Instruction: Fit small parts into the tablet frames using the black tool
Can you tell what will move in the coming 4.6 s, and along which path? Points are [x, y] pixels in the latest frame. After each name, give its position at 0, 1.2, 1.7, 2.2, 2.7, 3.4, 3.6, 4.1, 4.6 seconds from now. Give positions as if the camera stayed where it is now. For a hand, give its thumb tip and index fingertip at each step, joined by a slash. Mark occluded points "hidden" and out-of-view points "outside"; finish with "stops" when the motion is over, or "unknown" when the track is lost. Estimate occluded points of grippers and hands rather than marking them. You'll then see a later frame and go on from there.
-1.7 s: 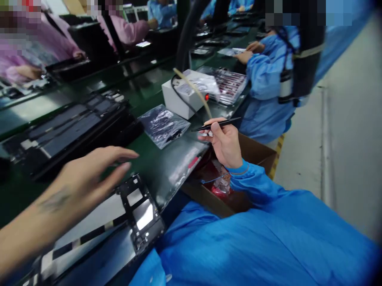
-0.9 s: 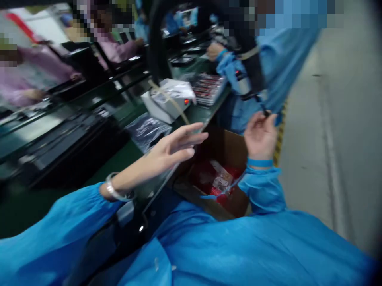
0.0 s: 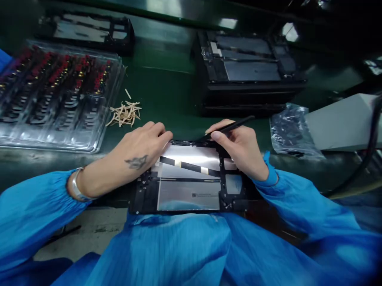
black tweezers: [227, 129] [222, 130] [221, 129] [220, 127] [218, 124] [203, 117] [202, 122] [198, 128] [198, 120]
small circuit board with black flex cable: hidden hidden hidden hidden hidden [186, 134] [177, 121] [176, 127] [177, 126]
tan adhesive backing strip: hidden hidden hidden hidden hidden [176, 101] [170, 103] [170, 112] [171, 109]
left hand: [166, 143]/[163, 147] [162, 144]/[162, 147] [113, 98]/[114, 102] [83, 76]/[83, 70] [60, 67]/[70, 68] [181, 153]/[186, 145] [172, 127]/[170, 123] [154, 114]/[150, 121] [162, 124]/[161, 122]

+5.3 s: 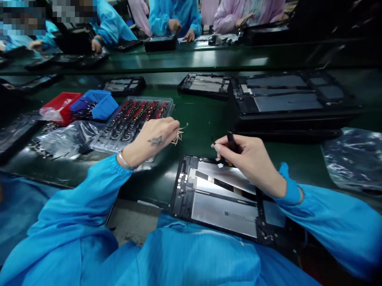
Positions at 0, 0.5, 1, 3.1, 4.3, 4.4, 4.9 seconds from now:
black tweezers: [232, 144] [236, 143] [240, 142] [256, 162] [261, 165] [263, 172] [268, 174]
small circuit board with black flex cable: [215, 149] [214, 145] [217, 143] [210, 179] [231, 159] [233, 167] [239, 173]
left hand: [178, 131]/[175, 134] [211, 136]/[216, 139] [214, 157]/[206, 151] [176, 189]/[177, 178] [203, 151]/[204, 150] [204, 151]/[206, 150] [216, 173]/[223, 169]
right hand: [214, 146]/[214, 151] [214, 146]/[215, 153] [219, 142]/[218, 146] [224, 162]/[223, 168] [243, 163]/[246, 170] [248, 171]/[251, 178] [256, 174]/[255, 180]

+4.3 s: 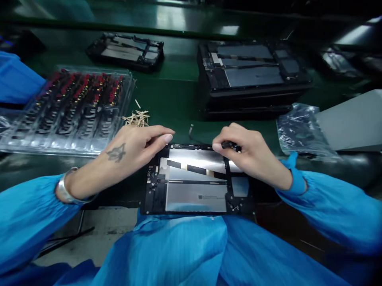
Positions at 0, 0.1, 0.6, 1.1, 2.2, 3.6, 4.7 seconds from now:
black tweezers: [230, 145] [232, 152] [236, 152] [235, 152] [232, 151] [224, 219] [374, 178]
black tablet frame with silver panel: [197, 180] [197, 180] [197, 180] [197, 180] [197, 180] [191, 179] [317, 114]
small circuit board with black flex cable: [202, 142] [205, 150] [211, 154] [212, 153] [212, 154] [217, 148] hidden
left hand: [170, 138]/[174, 135] [172, 138]/[176, 135] [188, 159]/[195, 153] [183, 157]/[193, 158] [188, 157]/[200, 153] [210, 143]/[203, 145] [215, 138]/[193, 134]
right hand: [214, 145]/[216, 152] [219, 152]/[221, 159] [226, 154]/[225, 159] [226, 154]/[223, 158] [225, 152]/[227, 157] [237, 243]/[195, 189] [344, 151]/[348, 149]

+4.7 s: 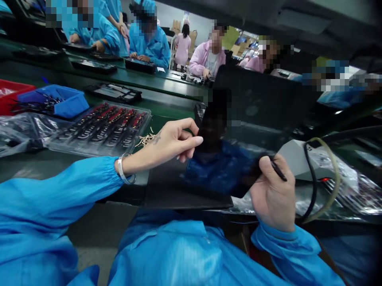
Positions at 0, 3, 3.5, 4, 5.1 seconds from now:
black tweezers: [277, 168] [285, 160] [326, 194] [301, 185] [301, 186]
right hand: [263, 156]/[266, 156] [289, 160]/[273, 149] [311, 185]/[308, 180] [286, 179]/[283, 177] [286, 179]/[283, 179]

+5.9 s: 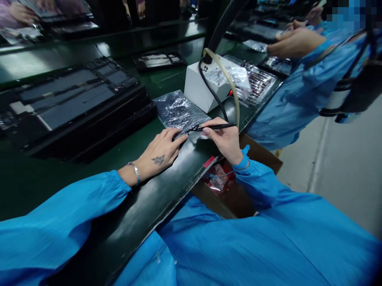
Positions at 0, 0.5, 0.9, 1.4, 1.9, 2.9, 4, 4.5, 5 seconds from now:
black tweezers: [215, 127] [273, 165] [328, 192] [274, 169] [330, 184] [333, 129] [106, 147] [110, 137] [123, 120]
black tablet frame with silver panel: [158, 61] [158, 61] [158, 61] [158, 61] [158, 61] [158, 61] hidden hidden [52, 218]
left hand: [177, 147]/[187, 137] [183, 146]/[196, 136] [250, 169]/[249, 168] [193, 156]/[192, 155] [264, 155]/[265, 158] [315, 119]/[337, 122] unknown
right hand: [202, 129]/[202, 128] [250, 157]/[247, 155] [302, 178]/[300, 175] [252, 160]/[255, 158] [297, 168]/[306, 163] [345, 130]/[339, 133] [97, 148]/[107, 150] [100, 139]/[110, 141] [119, 116]/[132, 110]

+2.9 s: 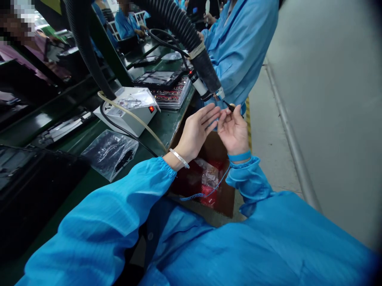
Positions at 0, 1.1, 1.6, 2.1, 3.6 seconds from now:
black tweezers: [229, 106] outside outside outside outside
black tablet frame with silver panel: [63, 130] hidden hidden outside outside
right hand: [236, 103]/[233, 107] outside outside/[0, 241] outside/[12, 198] outside

